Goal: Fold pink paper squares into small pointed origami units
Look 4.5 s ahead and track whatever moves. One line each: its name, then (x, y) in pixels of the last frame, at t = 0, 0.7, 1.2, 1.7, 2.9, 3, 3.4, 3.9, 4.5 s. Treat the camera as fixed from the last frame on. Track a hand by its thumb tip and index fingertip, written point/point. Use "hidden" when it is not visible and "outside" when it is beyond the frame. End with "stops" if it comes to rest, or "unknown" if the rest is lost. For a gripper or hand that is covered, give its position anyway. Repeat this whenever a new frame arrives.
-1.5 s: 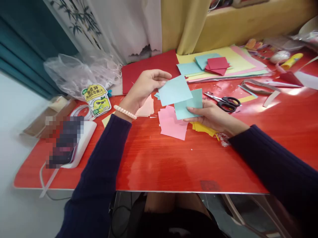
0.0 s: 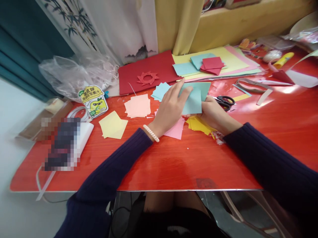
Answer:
light blue paper square: (192, 100) (196, 105) (183, 88) (169, 85) (169, 95) stops
pale yellow paper square: hidden (191, 87) (198, 78) (206, 70) (118, 102) (107, 118) (104, 124) stops
stack of pink paper squares: (175, 130) (175, 130) (175, 130) (175, 130) (175, 130) (175, 130) (175, 130) (175, 130) (170, 120)
left hand: (182, 98)/(191, 90) (190, 105)/(195, 96) (174, 82)/(178, 76) (162, 82)/(161, 86) (110, 100)/(110, 103) (100, 115)/(101, 117) (122, 130)/(117, 120) (140, 129)/(139, 113) (173, 131)/(171, 120)
right hand: (187, 106)/(191, 101) (188, 103)/(188, 98) (189, 99)/(187, 98) (208, 80)/(206, 86) (190, 93)/(184, 101) (191, 92)/(185, 101) (193, 127)/(190, 112) (194, 119)/(187, 110) (196, 112)/(188, 111)

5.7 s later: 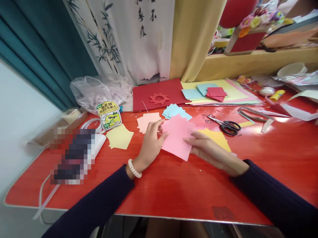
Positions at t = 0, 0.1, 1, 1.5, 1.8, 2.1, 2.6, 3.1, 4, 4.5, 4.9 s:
stack of pink paper squares: (177, 137) (178, 137) (180, 136) (179, 146) (178, 144) (178, 141) (180, 137) (179, 134) (181, 131) stops
left hand: (169, 133)/(166, 121) (172, 135)/(166, 121) (175, 147)/(170, 145) (178, 151)/(181, 145) (171, 140)/(170, 140) (165, 138)/(168, 136) (166, 139)/(174, 140) (148, 114)/(148, 116) (170, 141)/(170, 141) (171, 144)/(172, 142) (175, 144)/(178, 142)
right hand: (182, 138)/(178, 133) (183, 139)/(180, 134) (186, 132)/(183, 137) (183, 136)/(182, 142) (182, 135)/(182, 142) (185, 133)/(182, 138) (190, 129)/(181, 130) (186, 134)/(189, 135) (186, 134)/(190, 139) (187, 132)/(192, 139) (187, 132)/(189, 140)

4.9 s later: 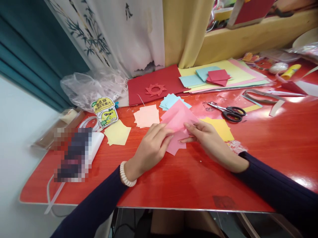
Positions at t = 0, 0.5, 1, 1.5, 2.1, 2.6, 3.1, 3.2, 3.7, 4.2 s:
stack of pink paper squares: (178, 122) (177, 121) (182, 118) (186, 116) (186, 116) (187, 116) (187, 116) (187, 116) (185, 117) (177, 122)
left hand: (171, 136)/(174, 134) (141, 109)/(139, 102) (166, 130)/(164, 131) (169, 138)/(173, 136) (170, 138)/(173, 135) (170, 139)/(174, 136) (170, 140)/(175, 136) (171, 140)/(176, 136) (171, 139)/(175, 137) (160, 123)/(161, 122)
right hand: (183, 123)/(187, 130) (186, 122)/(185, 126) (187, 122)/(192, 125) (191, 118)/(199, 125) (191, 118)/(198, 125) (192, 118)/(197, 124) (191, 118)/(199, 125) (191, 118)/(199, 124) (190, 119)/(197, 125) (188, 119)/(193, 127)

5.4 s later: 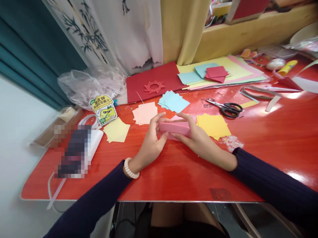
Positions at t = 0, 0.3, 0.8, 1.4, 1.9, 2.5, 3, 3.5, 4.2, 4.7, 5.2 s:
stack of pink paper squares: (174, 128) (177, 132) (178, 135) (180, 134) (178, 131) (179, 136) (178, 131) (181, 130) (179, 130) (178, 132) (179, 133)
left hand: (169, 133)/(166, 114) (170, 134)/(179, 123) (170, 131)/(171, 123) (186, 152)/(179, 119) (179, 143)/(176, 120) (181, 151)/(177, 122) (174, 140)/(177, 140) (169, 142)/(177, 136) (173, 142)/(174, 128) (167, 137)/(175, 130) (164, 135)/(178, 125)
right hand: (174, 134)/(175, 114) (172, 138)/(169, 126) (184, 137)/(170, 134) (176, 133)/(165, 134) (181, 122)/(169, 124) (179, 123)/(170, 125) (180, 121)/(170, 126) (183, 120)/(171, 123) (181, 122)/(169, 123) (179, 125)/(168, 125) (184, 118)/(169, 125)

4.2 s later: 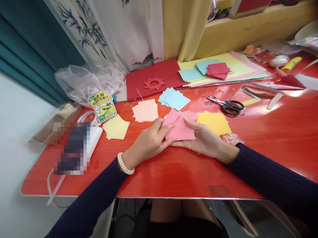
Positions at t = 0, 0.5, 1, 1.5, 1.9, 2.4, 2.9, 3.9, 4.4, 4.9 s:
stack of pink paper squares: (179, 127) (178, 130) (179, 130) (178, 131) (178, 130) (175, 127) (172, 130) (170, 122) (174, 124) (177, 122)
left hand: (173, 140)/(174, 125) (167, 134)/(175, 127) (164, 133)/(178, 122) (163, 132)/(177, 118) (176, 144)/(175, 128) (170, 133)/(173, 127) (168, 133)/(167, 109) (163, 125)/(156, 105) (168, 129)/(166, 108) (173, 118)/(174, 108)
right hand: (181, 119)/(169, 121) (179, 123)/(168, 123) (184, 115)/(169, 122) (183, 116)/(168, 123) (183, 115)/(165, 125) (182, 117)/(162, 131) (169, 148)/(165, 146) (177, 128)/(172, 124) (180, 123)/(184, 107) (189, 115)/(195, 90)

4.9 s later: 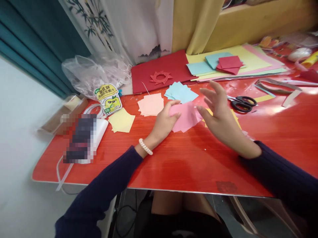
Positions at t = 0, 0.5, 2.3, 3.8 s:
stack of bright yellow paper squares: (233, 118) (215, 121) (208, 104) (209, 104)
left hand: (180, 113)/(182, 103) (187, 132)/(182, 114) (184, 131)/(181, 119) (171, 172)/(176, 165)
right hand: (198, 109)/(206, 83) (210, 129)/(202, 109) (204, 102)/(214, 78) (221, 179)/(199, 168)

